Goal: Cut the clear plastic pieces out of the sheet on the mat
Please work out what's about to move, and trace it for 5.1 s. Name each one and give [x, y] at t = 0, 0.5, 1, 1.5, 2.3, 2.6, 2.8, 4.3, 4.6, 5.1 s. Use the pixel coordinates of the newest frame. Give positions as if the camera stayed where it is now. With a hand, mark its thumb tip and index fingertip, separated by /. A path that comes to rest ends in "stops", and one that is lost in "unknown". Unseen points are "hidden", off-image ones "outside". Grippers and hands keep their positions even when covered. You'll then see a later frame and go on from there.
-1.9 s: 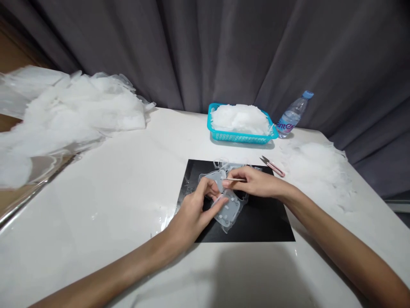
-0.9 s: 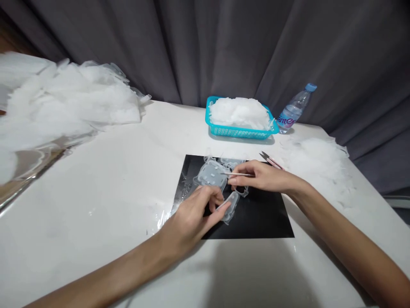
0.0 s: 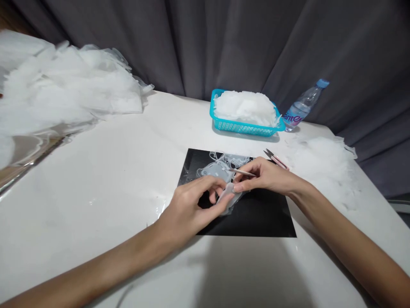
white craft knife: [243, 173] [234, 177] [234, 178] [237, 177] [249, 193] [248, 165] stops
pink thread snips: [276, 159] [276, 159] [276, 159] [276, 159] [276, 159] [276, 159] hidden [273, 154] [259, 163] [243, 184]
clear rounded square plastic piece: [228, 196] [220, 194] [233, 211] [215, 183] [204, 176] [210, 185] [211, 185] [215, 186] [216, 190] [216, 193]
clear plastic cut-out sheet: [230, 166] [232, 165] [233, 168] [234, 169] [238, 177] stops
left hand: [230, 196]/[226, 193] [228, 189]/[223, 190] [228, 228]/[239, 236] [217, 171]/[209, 175] [219, 173]/[210, 170] [224, 188]/[213, 179] [221, 181]/[220, 175] [215, 189]/[224, 185] [213, 190]/[224, 187] [210, 194]/[221, 188]
right hand: [233, 194]/[232, 192] [232, 186]/[230, 189] [241, 176]/[238, 180] [233, 181]/[230, 177] [250, 194]/[251, 192] [256, 164]/[262, 171] [247, 167]/[251, 168] [275, 156]/[278, 161] [262, 157]/[262, 168] [244, 189]/[238, 201]

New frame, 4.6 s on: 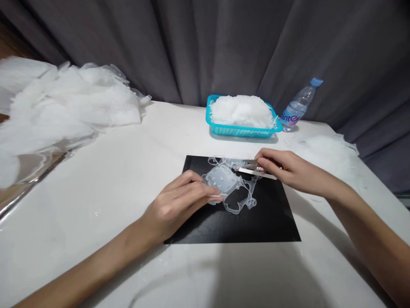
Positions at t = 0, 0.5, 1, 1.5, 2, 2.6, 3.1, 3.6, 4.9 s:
pink thread snips: [258, 167] [240, 191] [234, 191] [232, 193] stops
left hand: [211, 197]/[222, 194] [209, 202]/[219, 195] [211, 202]/[219, 196] [209, 201]/[217, 194] [211, 201]/[218, 195] [214, 201]/[219, 197] [211, 203]/[223, 203] [210, 201]/[222, 201] [211, 202]/[219, 201]
right hand: [259, 160]/[261, 171] [242, 195]/[237, 207] [239, 194]/[229, 198] [238, 198]/[228, 199] [237, 197]/[224, 192] [240, 196]/[226, 194] [240, 199]/[222, 189] stops

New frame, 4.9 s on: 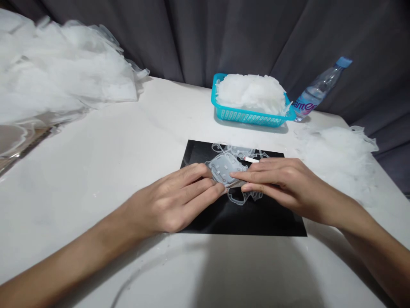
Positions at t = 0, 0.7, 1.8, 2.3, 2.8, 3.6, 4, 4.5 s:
pink thread snips: [238, 183] [243, 169] [257, 150] [243, 177] [255, 157] [279, 132] [273, 142] [279, 144]
clear rounded square plastic piece: [222, 191] [222, 191] [223, 193] [223, 194] [224, 196] [222, 194] [220, 186] [209, 186]
left hand: [213, 192]/[223, 190] [215, 193]/[223, 190] [217, 194]/[224, 193] [222, 195]/[222, 198] [221, 196]/[227, 197] [219, 196]/[224, 192] [217, 191]/[230, 184] [217, 189]/[217, 187]
right hand: [246, 190]/[229, 179] [245, 180]/[231, 172] [243, 153]/[249, 170] [224, 197]/[233, 199] [232, 176]/[241, 178] [275, 137]/[275, 140] [273, 146]/[274, 150] [227, 193]/[220, 189]

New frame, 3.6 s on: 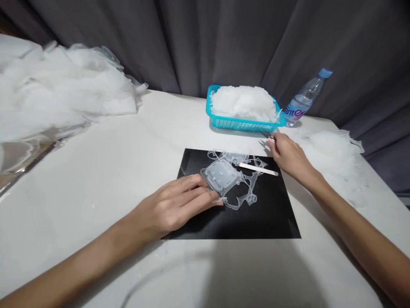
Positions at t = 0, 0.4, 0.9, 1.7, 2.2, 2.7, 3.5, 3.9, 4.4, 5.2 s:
white craft knife: [258, 169] [258, 169] [258, 169] [258, 169] [258, 169] [258, 169] [258, 169] [258, 169] [254, 170] [275, 193]
pink thread snips: [272, 138] [267, 148] [270, 152] stops
clear rounded square plastic piece: [218, 200] [215, 193] [205, 193] [208, 189] [208, 192] [211, 188] [237, 140] [244, 80] hidden hidden
clear rounded square plastic piece: [221, 175] [221, 175] [221, 175] [221, 175] [221, 175] [221, 175] [221, 175] [215, 176] [220, 182] [227, 182]
clear plastic cut-out sheet: [238, 178] [238, 178] [238, 178] [238, 178] [238, 178] [238, 178] [238, 178] [235, 176] [233, 172] [237, 167]
left hand: [215, 202]/[219, 198] [213, 198]/[224, 191] [212, 196]/[213, 194] [213, 190]/[214, 191] [214, 196]/[219, 194] [214, 178]/[210, 181] [214, 196]/[223, 190] [218, 213]/[231, 193] [222, 217]/[233, 201] [220, 218]/[233, 202]
right hand: [268, 143]/[268, 145] [267, 151]/[269, 155] [222, 199]/[215, 196] [228, 190]/[224, 187] [229, 192]/[221, 190] [225, 192]/[220, 170] [252, 128]/[249, 130] [251, 64]/[251, 72] [263, 179]/[268, 177] [247, 197]/[242, 196]

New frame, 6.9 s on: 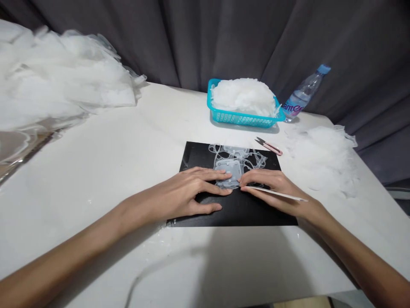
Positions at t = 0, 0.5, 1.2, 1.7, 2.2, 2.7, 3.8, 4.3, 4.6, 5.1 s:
white craft knife: [273, 192] [270, 195] [272, 195] [275, 194] [259, 207] [259, 210] [277, 226] [239, 194] [235, 186] [247, 159]
clear rounded square plastic piece: [228, 173] [228, 173] [228, 173] [228, 173] [228, 173] [230, 170] [227, 196] [218, 205] [216, 198] [221, 177]
left hand: [221, 209]/[235, 192] [221, 210]/[234, 191] [221, 210]/[234, 192] [220, 209]/[234, 191] [219, 206]/[234, 193] [232, 181]/[227, 191] [228, 177]/[224, 176] [225, 186]/[223, 168] [223, 179]/[209, 169] [217, 178]/[213, 181]
right hand: [246, 190]/[240, 191] [240, 193]/[235, 193] [247, 192]/[239, 193] [247, 193]/[241, 192] [236, 191]/[230, 184] [234, 188]/[231, 177] [238, 222]/[224, 206] [223, 178]/[223, 181] [220, 176]/[223, 179] [241, 151]/[241, 156]

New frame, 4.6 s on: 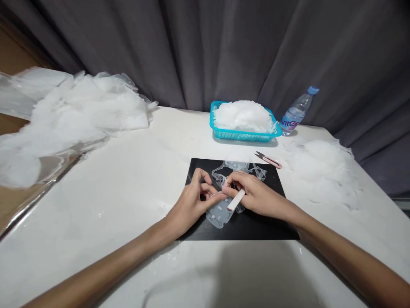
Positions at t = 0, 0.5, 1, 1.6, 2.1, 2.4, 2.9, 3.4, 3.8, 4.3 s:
white craft knife: [236, 200] [247, 174] [245, 191] [248, 198] [251, 191] [246, 189] [250, 195] [250, 177] [251, 212] [254, 209]
clear rounded square plastic piece: [220, 211] [224, 192] [218, 190] [216, 193] [213, 190] [216, 194] [217, 195] [229, 211] [218, 191] [220, 198]
left hand: [226, 193]/[213, 184] [221, 192]/[217, 195] [220, 181]/[211, 180] [230, 189]/[225, 193] [225, 188]/[223, 185] [226, 195]/[226, 185] [227, 194]/[224, 192] [226, 214]/[236, 214] [223, 195]/[224, 193] [226, 194]/[221, 194]
right hand: [224, 190]/[227, 193] [242, 166]/[243, 171] [228, 188]/[229, 189] [231, 186]/[230, 190] [234, 189]/[231, 188] [229, 186]/[231, 192] [230, 194]/[232, 196] [246, 169]/[245, 170] [233, 198]/[234, 194] [233, 192]/[235, 192]

